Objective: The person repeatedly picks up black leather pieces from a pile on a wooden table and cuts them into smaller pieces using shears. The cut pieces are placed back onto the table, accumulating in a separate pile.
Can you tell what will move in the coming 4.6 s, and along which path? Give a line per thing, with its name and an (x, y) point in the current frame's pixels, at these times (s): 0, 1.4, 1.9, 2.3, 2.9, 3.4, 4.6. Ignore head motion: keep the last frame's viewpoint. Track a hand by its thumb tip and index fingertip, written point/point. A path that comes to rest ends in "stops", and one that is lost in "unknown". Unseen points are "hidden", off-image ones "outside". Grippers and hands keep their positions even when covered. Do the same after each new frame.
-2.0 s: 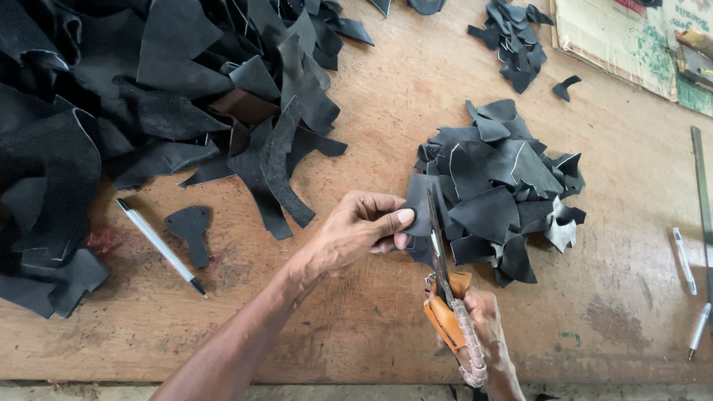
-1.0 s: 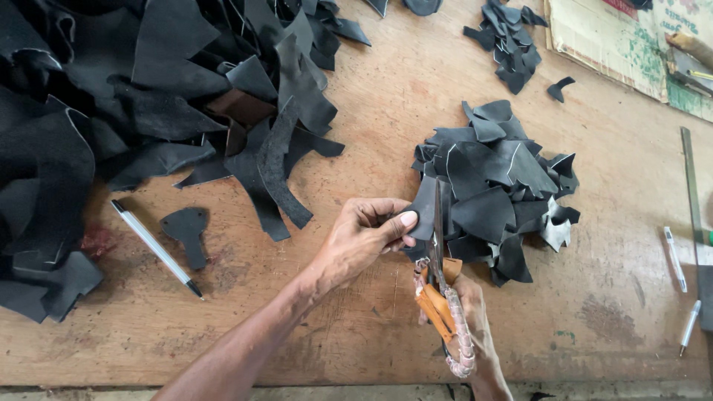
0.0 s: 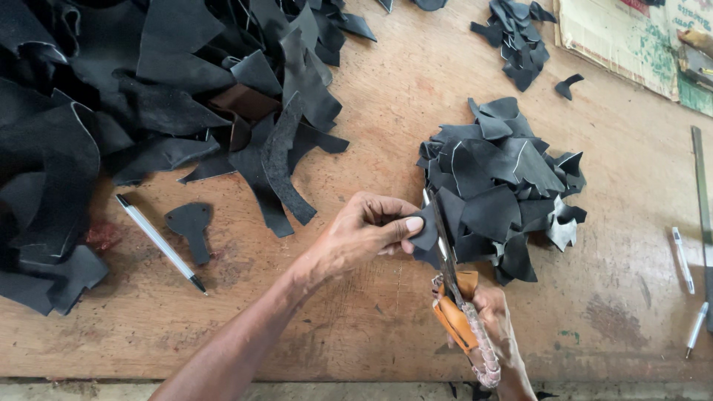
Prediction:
shears with orange wrapped handles: (452, 287) (453, 286) (451, 288) (451, 288) (445, 289) (437, 288) (469, 304)
small black leather piece: (428, 226) (439, 234) (441, 232) (443, 232) (440, 232) (428, 245) (402, 307)
left hand: (420, 223)/(429, 227) (424, 231)/(429, 231) (426, 231)/(429, 231) (427, 233)/(430, 230) (428, 233)/(430, 234) (427, 224)/(420, 239) (417, 297)/(416, 289)
right hand: (475, 300)/(441, 292) (444, 285)/(432, 293) (440, 285)/(427, 289) (449, 285)/(426, 286) (433, 291)/(427, 296) (429, 291)/(421, 293) (483, 312)/(444, 298)

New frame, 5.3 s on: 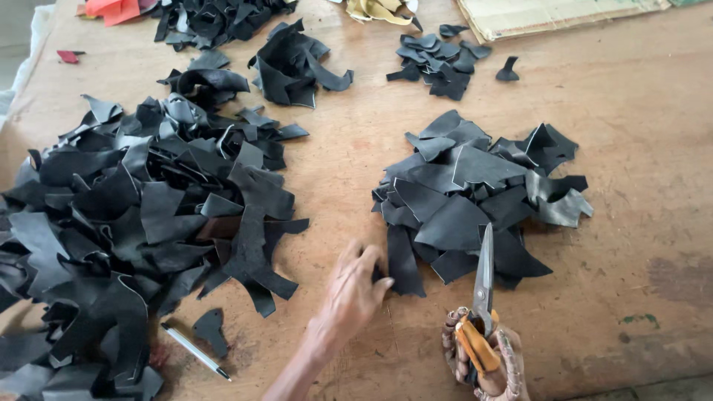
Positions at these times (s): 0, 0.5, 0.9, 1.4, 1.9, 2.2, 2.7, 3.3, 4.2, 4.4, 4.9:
shears with orange wrapped handles: (480, 321) (481, 320) (476, 323) (464, 328) (448, 326) (440, 320) (453, 322) (457, 346) (467, 332) (457, 333) (446, 316)
oblong black leather piece: (403, 262) (403, 262) (377, 259) (379, 266) (379, 266) (381, 266) (380, 269) (391, 302) (371, 260) (376, 250) (377, 236)
rounded black leather offcut: hidden hidden hidden hidden hidden hidden (415, 248) (427, 283) (389, 324) stops
left hand: (392, 280)/(377, 262) (411, 273)/(387, 258) (368, 265)/(367, 242) (366, 259)/(381, 258) (369, 264)/(381, 265) (372, 263)/(385, 262) (372, 266)/(384, 267) (386, 298)/(399, 300) (359, 274)/(359, 265) (370, 268)/(370, 253) (375, 256)/(374, 233)
right hand: (474, 334)/(459, 319) (480, 333)/(461, 324) (486, 326)/(465, 330) (466, 342)/(456, 331) (442, 338)/(440, 334) (439, 329)/(436, 333) (448, 328)/(447, 334) (452, 368)/(454, 361) (459, 348)/(456, 334) (446, 354)/(453, 345) (439, 339)/(435, 329)

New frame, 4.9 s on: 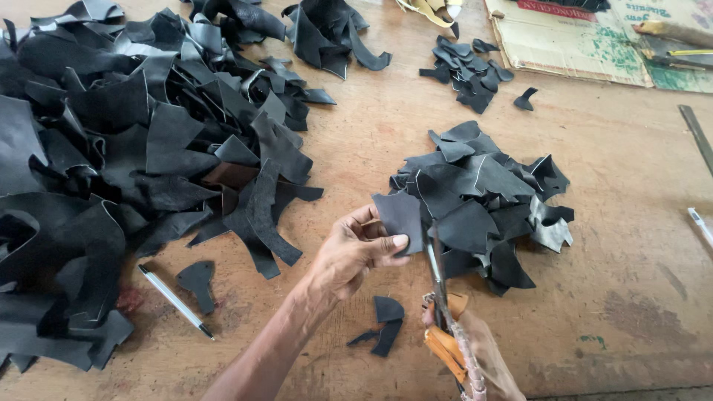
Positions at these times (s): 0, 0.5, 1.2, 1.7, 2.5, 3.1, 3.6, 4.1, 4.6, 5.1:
shears with orange wrapped handles: (442, 310) (430, 307) (433, 301) (441, 303) (441, 301) (440, 304) (438, 301) (448, 295) stops
oblong black leather piece: (401, 221) (395, 218) (398, 215) (404, 214) (403, 214) (403, 216) (409, 233) (418, 235) stops
left hand: (402, 239)/(402, 217) (401, 236)/(397, 216) (399, 235)/(396, 218) (396, 221)/(402, 215) (397, 223)/(401, 216) (396, 225)/(402, 216) (406, 236)/(410, 221) (410, 232)/(420, 228) (411, 234)/(421, 234) (413, 238)/(422, 241)
right hand: (433, 330)/(428, 320) (417, 324)/(418, 309) (422, 308)/(421, 310) (429, 310)/(429, 312) (435, 314)/(443, 323) (431, 313)/(432, 319) (439, 300)/(423, 305) (442, 301)/(432, 306) (443, 294)/(428, 303) (440, 300)/(423, 305)

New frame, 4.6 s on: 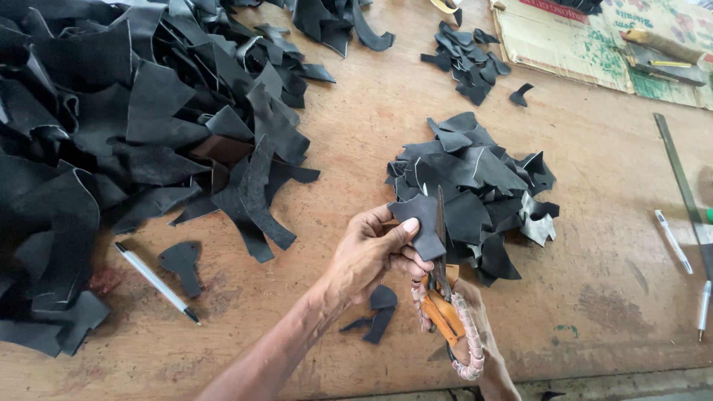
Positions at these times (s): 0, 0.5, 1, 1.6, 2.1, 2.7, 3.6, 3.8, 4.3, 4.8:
shears with orange wrapped handles: (443, 287) (441, 290) (441, 295) (445, 281) (449, 291) (438, 307) (432, 294) (435, 293) (439, 300) (445, 307)
oblong black leather piece: (422, 224) (424, 224) (428, 229) (429, 226) (425, 231) (406, 241) (411, 222) (413, 220) (417, 221) (418, 227)
left hand: (414, 222)/(423, 223) (415, 226)/(423, 230) (420, 231)/(427, 233) (427, 226)/(433, 227) (423, 230)/(425, 236) (409, 237)/(415, 236) (412, 232)/(416, 231) (411, 225)/(417, 226) (413, 226)/(420, 229) (417, 232)/(417, 238)
right hand: (438, 283)/(421, 291) (437, 289)/(417, 294) (437, 293)/(418, 296) (443, 277)/(428, 274) (448, 296)/(437, 292) (432, 310)/(423, 301) (419, 305)/(418, 293) (418, 297)/(416, 292) (426, 302)/(421, 298) (443, 304)/(428, 305)

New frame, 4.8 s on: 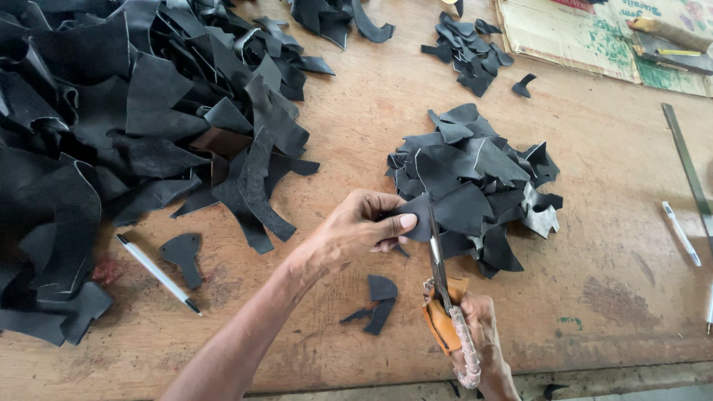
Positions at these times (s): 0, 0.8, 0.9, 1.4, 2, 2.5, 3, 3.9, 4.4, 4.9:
shears with orange wrapped handles: (446, 299) (431, 276) (432, 273) (437, 282) (424, 324) (433, 307) (428, 277) (432, 275) (436, 278) (433, 266)
oblong black leather piece: (417, 217) (415, 215) (416, 213) (410, 214) (391, 254) (398, 209) (406, 194) (413, 193) (415, 193) (424, 200)
left hand: (415, 222)/(417, 229) (420, 213)/(424, 209) (421, 212)/(424, 209) (415, 211)/(419, 211) (400, 250)/(404, 254) (401, 226)/(403, 220) (408, 208)/(412, 206) (408, 204)/(415, 209) (411, 204)/(417, 205) (413, 209)/(421, 210)
right hand: (443, 295)/(429, 297) (428, 273)/(412, 267) (435, 272)/(415, 264) (433, 279)/(421, 272) (419, 328)/(413, 317) (424, 315)/(417, 306) (415, 287)/(416, 282) (418, 285)/(414, 271) (427, 280)/(419, 274) (429, 272)/(413, 260)

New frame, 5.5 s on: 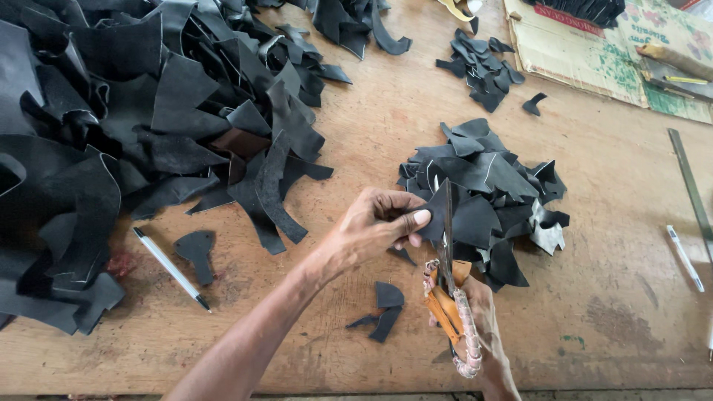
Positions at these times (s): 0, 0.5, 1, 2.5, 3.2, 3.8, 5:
shears with orange wrapped handles: (448, 283) (450, 291) (450, 281) (440, 300) (440, 296) (419, 347) (463, 320)
oblong black leather piece: (435, 216) (430, 224) (437, 231) (431, 243) (429, 247) (410, 297) (426, 318)
left hand: (429, 216)/(435, 221) (427, 219)/(432, 225) (434, 224)/(434, 235) (428, 239)/(422, 242) (427, 228)/(427, 238) (407, 279)/(408, 288) (418, 315)/(428, 310)
right hand: (438, 281)/(429, 278) (440, 284)/(430, 282) (441, 281)/(431, 281) (453, 297)/(423, 297) (435, 293)/(419, 295) (421, 332)/(399, 334) (465, 321)/(435, 305)

